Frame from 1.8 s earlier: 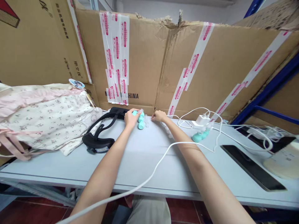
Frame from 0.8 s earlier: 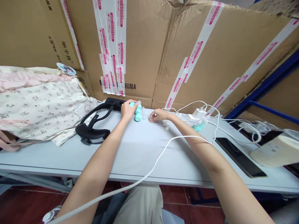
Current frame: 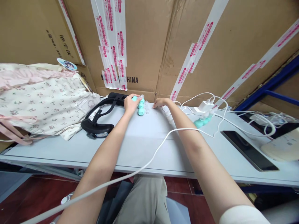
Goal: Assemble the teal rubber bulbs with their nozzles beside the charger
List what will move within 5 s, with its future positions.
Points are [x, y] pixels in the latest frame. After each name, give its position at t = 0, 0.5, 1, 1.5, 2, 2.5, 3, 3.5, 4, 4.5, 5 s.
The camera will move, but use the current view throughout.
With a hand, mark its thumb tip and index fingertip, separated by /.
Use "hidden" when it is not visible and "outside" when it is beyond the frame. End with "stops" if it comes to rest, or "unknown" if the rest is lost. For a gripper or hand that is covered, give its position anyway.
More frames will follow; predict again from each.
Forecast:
teal rubber bulb: [135, 99] [135, 99] [135, 99] [135, 99] [135, 99] [135, 99] [135, 99] [135, 100] [135, 99] [141, 102] [144, 104]
clear plastic cap: [142, 97] [142, 97] [142, 98] [142, 98] [143, 98] [142, 98] [143, 98] [143, 98] [143, 98] [150, 102] [152, 105]
left hand: [142, 98]/[139, 97] [141, 98]/[140, 97] [141, 99]/[140, 97] [141, 98]/[140, 98] [142, 99]/[140, 98] [143, 98]/[140, 98] [142, 99]/[140, 98] [142, 99]/[140, 98] [142, 100]/[140, 99] [151, 104]/[148, 102] [153, 106]/[151, 107]
right hand: [152, 110]/[154, 109] [153, 107]/[153, 105] [155, 107]/[154, 105] [153, 109]/[153, 107] [151, 108]/[152, 106] [154, 114]/[152, 111] [155, 121]/[154, 118] [153, 110]/[152, 109] [153, 107]/[153, 106] [151, 102]/[152, 100] [152, 104]/[154, 103]

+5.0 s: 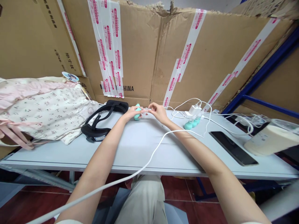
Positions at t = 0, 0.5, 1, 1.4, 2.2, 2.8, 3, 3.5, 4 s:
teal rubber bulb: [139, 110] [137, 108] [141, 107] [130, 104] [132, 105] [141, 109] [141, 115] [136, 123] [137, 125]
clear plastic cap: [146, 110] [144, 109] [147, 109] [145, 121] [144, 121] hidden hidden hidden [145, 122]
left hand: [147, 111]/[146, 111] [145, 109]/[145, 108] [151, 108]/[147, 108] [137, 100]/[137, 104] [137, 101]/[138, 105] [140, 97]/[147, 104] [132, 94]/[140, 100] [132, 99]/[136, 103] [137, 100]/[137, 100]
right hand: [146, 109]/[148, 109] [145, 109]/[145, 109] [145, 112]/[147, 106] [144, 124]/[144, 120] [143, 121]/[144, 115] [144, 113]/[143, 106] [142, 119]/[140, 113] [138, 125]/[137, 120] [150, 107]/[146, 110]

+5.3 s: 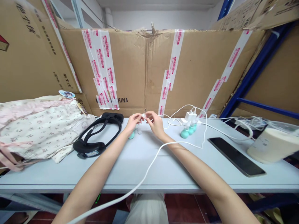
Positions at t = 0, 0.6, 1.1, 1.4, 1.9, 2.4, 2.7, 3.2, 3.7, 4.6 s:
left hand: [143, 115]/[143, 118] [148, 120]/[148, 123] [144, 118]/[146, 117] [143, 118]/[144, 119] [144, 120]/[144, 120] [143, 120]/[142, 120] [144, 120]/[142, 121] [145, 121]/[139, 122] [144, 121]/[139, 120] [135, 116]/[131, 117]
right hand: [145, 117]/[144, 115] [145, 116]/[145, 117] [146, 117]/[144, 116] [144, 117]/[145, 117] [145, 119]/[143, 119] [144, 119]/[145, 121] [144, 118]/[145, 121] [145, 119]/[143, 119] [145, 117]/[144, 119] [148, 116]/[147, 117]

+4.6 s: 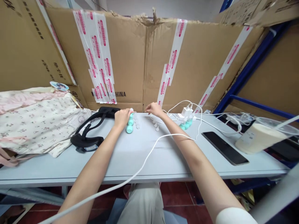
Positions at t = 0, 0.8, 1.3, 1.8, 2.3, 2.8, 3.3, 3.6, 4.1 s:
right hand: [147, 111]/[145, 111] [144, 114]/[143, 112] [148, 122]/[144, 119] [148, 124]/[144, 122] [145, 129]/[144, 129] [144, 130]/[143, 128] [139, 131]/[138, 127] [137, 131]/[136, 131] [141, 130]/[139, 128]

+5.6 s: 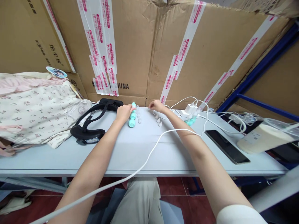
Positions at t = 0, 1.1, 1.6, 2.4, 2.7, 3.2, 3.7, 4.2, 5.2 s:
left hand: [136, 108]/[131, 109] [136, 108]/[131, 109] [138, 108]/[132, 110] [149, 107]/[146, 115] [132, 101]/[133, 109] [132, 102]/[133, 111] stops
right hand: [152, 109]/[149, 109] [147, 112]/[145, 110] [147, 108]/[145, 105] [164, 126]/[161, 122] [163, 132]/[162, 129] [163, 131]/[163, 128] [164, 122]/[165, 119] [157, 116]/[156, 115] [152, 105]/[153, 103]

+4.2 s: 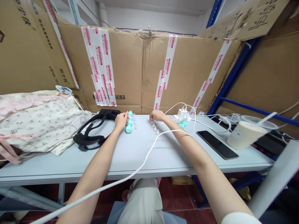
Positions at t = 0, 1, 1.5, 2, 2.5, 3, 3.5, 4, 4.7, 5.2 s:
small white nozzle: [155, 129] [155, 129] [155, 129] [155, 129] [155, 129] [154, 128] [147, 120] stops
small white nozzle: [153, 126] [153, 126] [154, 125] [149, 120] [146, 118] [146, 118] hidden hidden hidden hidden
right hand: [152, 122]/[150, 121] [147, 112]/[147, 110] [154, 125]/[154, 124] [149, 119]/[149, 119] [147, 118]/[147, 116] [155, 127]/[154, 126] [148, 119]/[148, 119] [148, 120]/[148, 119] [147, 116]/[147, 116] [146, 116]/[147, 115]

